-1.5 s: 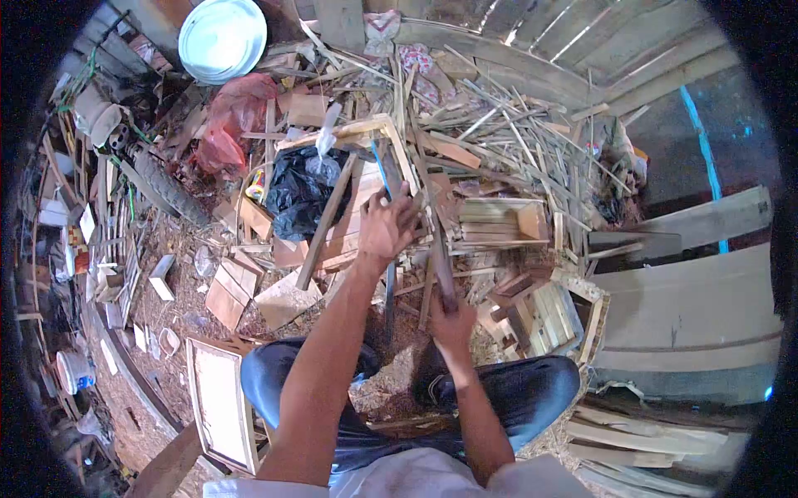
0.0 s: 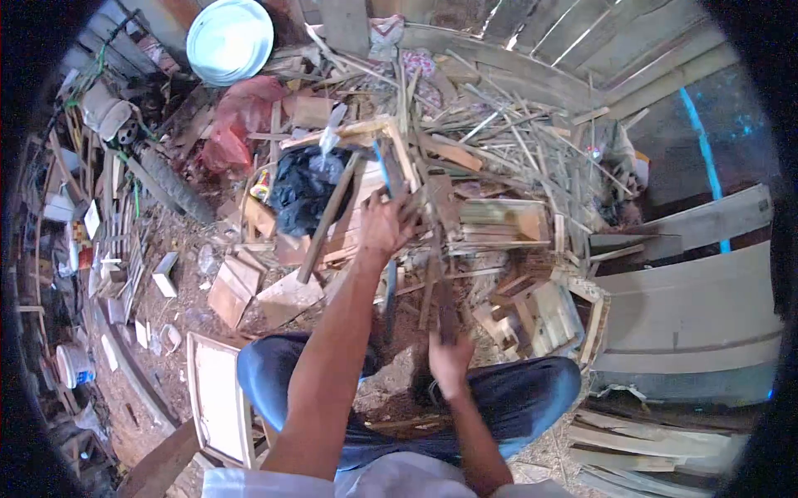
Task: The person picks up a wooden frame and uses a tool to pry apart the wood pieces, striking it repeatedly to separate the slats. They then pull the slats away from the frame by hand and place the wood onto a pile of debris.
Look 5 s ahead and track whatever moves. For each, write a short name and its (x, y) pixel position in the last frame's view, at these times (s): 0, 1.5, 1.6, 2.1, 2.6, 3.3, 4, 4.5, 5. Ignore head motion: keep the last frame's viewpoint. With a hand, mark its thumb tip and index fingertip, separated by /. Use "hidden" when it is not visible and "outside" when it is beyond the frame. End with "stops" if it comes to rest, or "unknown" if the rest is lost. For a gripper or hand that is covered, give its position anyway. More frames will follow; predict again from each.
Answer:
hand saw with brown wooden handle: (441, 274) (442, 251) (453, 283) (430, 197) (436, 185) (441, 200) (460, 253) (448, 242) (424, 174)
left hand: (413, 215)/(406, 181) (414, 216)/(410, 181) (413, 216)/(410, 177) (415, 224)/(414, 199) (415, 211)/(413, 186) (418, 226)/(418, 195) (416, 216)/(410, 183) stops
right hand: (432, 324)/(441, 315) (441, 313)/(447, 312) (448, 319)/(453, 318) (426, 251)/(434, 262) (438, 245)/(439, 255) (441, 259)/(446, 270) (466, 325)/(476, 331) (464, 303)/(466, 314) (429, 207)/(431, 214)

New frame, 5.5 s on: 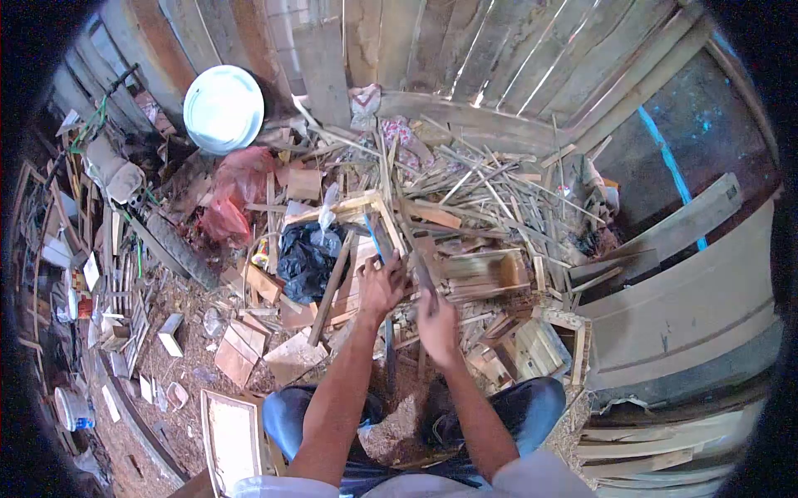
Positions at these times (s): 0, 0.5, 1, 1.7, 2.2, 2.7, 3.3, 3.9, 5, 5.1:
hand saw with brown wooden handle: (415, 259) (429, 305) (429, 264) (423, 274) (424, 266) (423, 268) (440, 314) (426, 271) (432, 316) (428, 292)
right hand: (423, 290)/(424, 294) (436, 360)/(437, 368) (440, 300)/(441, 309) (434, 311)/(434, 315) (433, 295)/(433, 303) (430, 299)/(431, 309) (447, 349)/(447, 345) (434, 299)/(432, 312) (437, 340)/(437, 338) (431, 323)/(431, 325)

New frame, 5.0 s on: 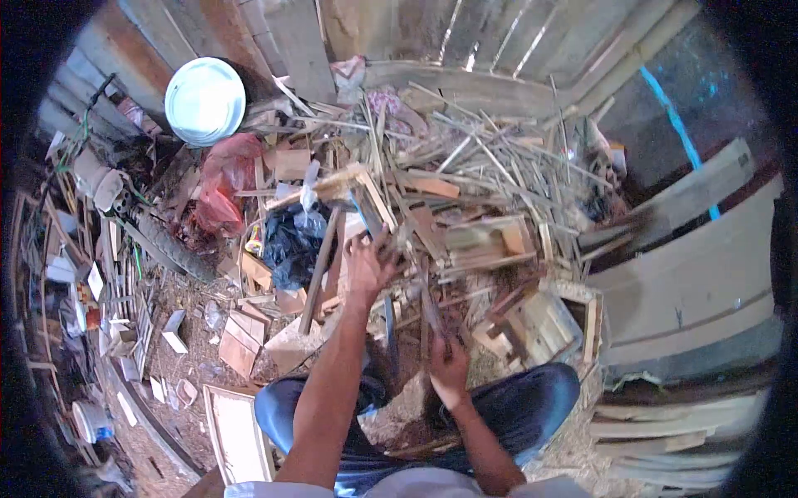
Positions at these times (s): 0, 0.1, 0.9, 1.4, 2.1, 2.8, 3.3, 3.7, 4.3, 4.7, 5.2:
hand saw with brown wooden handle: (425, 295) (420, 269) (415, 255) (417, 273) (411, 242) (414, 247) (422, 268) (431, 306) (423, 283) (413, 244) (440, 304)
right hand: (432, 321)/(433, 319) (424, 302)/(426, 304) (425, 295)/(424, 300) (423, 308)/(427, 311) (419, 282)/(422, 288) (424, 284)/(426, 286) (435, 315)/(437, 314) (437, 330)/(439, 320) (426, 319)/(427, 324) (427, 286)/(426, 287) (448, 340)/(446, 332)

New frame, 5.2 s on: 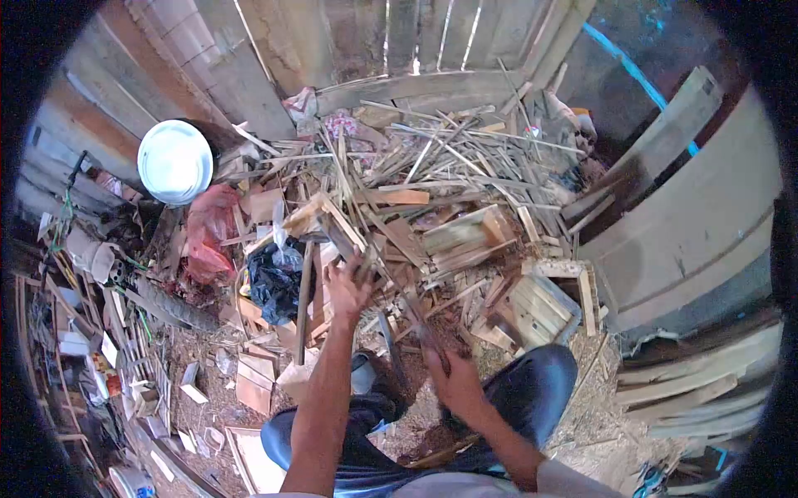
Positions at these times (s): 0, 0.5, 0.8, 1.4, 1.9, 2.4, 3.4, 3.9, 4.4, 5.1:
hand saw with brown wooden handle: (411, 311) (378, 257) (382, 256) (395, 271) (386, 256) (376, 250) (382, 253) (394, 272) (373, 239) (386, 265)
left hand: (373, 271)/(357, 246) (375, 276)/(362, 251) (371, 269)/(354, 242) (345, 240)/(323, 230) (343, 244)/(322, 232) (343, 247)/(323, 234) (347, 246)/(323, 231) stops
right hand: (424, 345)/(425, 337) (390, 290)/(398, 292) (405, 300)/(411, 300) (417, 321)/(432, 330) (401, 295)/(409, 299) (386, 285)/(395, 288) (393, 291)/(397, 292) (403, 312)/(407, 313) (388, 278)/(392, 279) (393, 309)/(398, 291)

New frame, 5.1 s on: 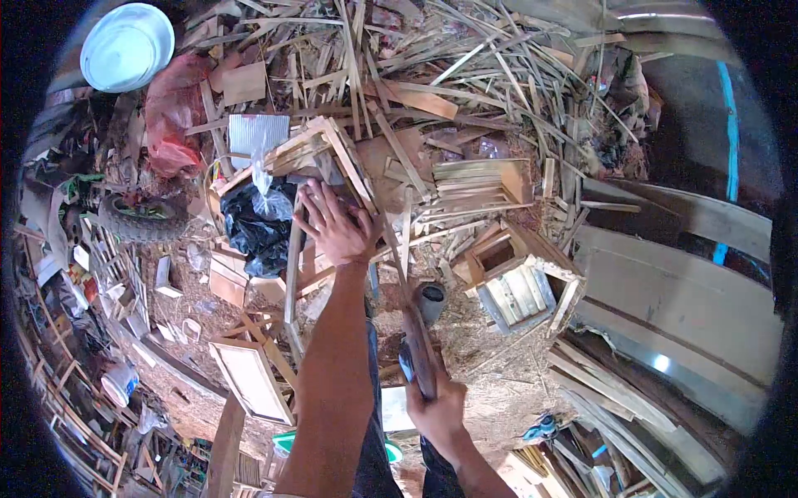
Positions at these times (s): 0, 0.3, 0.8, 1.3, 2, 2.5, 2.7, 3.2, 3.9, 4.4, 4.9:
hand saw with brown wooden handle: (407, 296) (396, 269) (407, 275) (393, 229) (399, 236) (394, 231) (411, 238) (423, 264) (417, 281) (395, 215) (420, 294)
left hand: (354, 205)/(321, 179) (361, 207)/(321, 181) (357, 206)/(320, 179) (359, 205)/(325, 179) (365, 211)/(323, 184) (354, 200)/(323, 183) (354, 199)/(326, 180) (380, 238)/(362, 224) (354, 196)/(320, 175) stops
right hand: (409, 365)/(417, 345) (402, 337)/(412, 306) (407, 337)/(411, 334) (401, 290)/(406, 281) (394, 298)/(402, 294) (396, 290)/(400, 291) (415, 311)/(418, 311) (431, 330)/(432, 332) (420, 354)/(422, 357) (403, 275)/(408, 269) (433, 375)/(438, 376)

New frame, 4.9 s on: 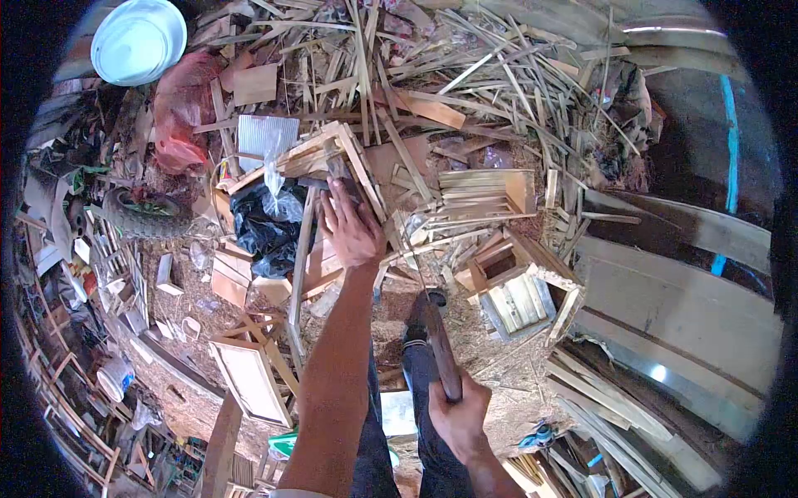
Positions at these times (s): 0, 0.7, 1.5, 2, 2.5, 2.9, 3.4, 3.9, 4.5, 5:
hand saw with brown wooden handle: (428, 299) (403, 248) (428, 290) (408, 212) (426, 276) (403, 220) (409, 219) (418, 240) (438, 247) (436, 288)
left hand: (362, 203)/(336, 178) (368, 197)/(337, 175) (364, 202)/(337, 178) (364, 203)/(335, 178) (364, 203)/(335, 178) (367, 205)/(336, 178) (368, 208)/(333, 180) (370, 209)/(333, 180) (393, 248)/(380, 228) (369, 206)/(338, 182)
right hand: (438, 378)/(443, 379) (397, 330)/(399, 321) (431, 364)/(437, 364) (408, 267)/(414, 266) (433, 347)/(438, 356) (406, 274)/(411, 269) (405, 280)/(409, 281) (426, 305)/(432, 306) (442, 318)/(446, 323) (449, 352)/(454, 363)

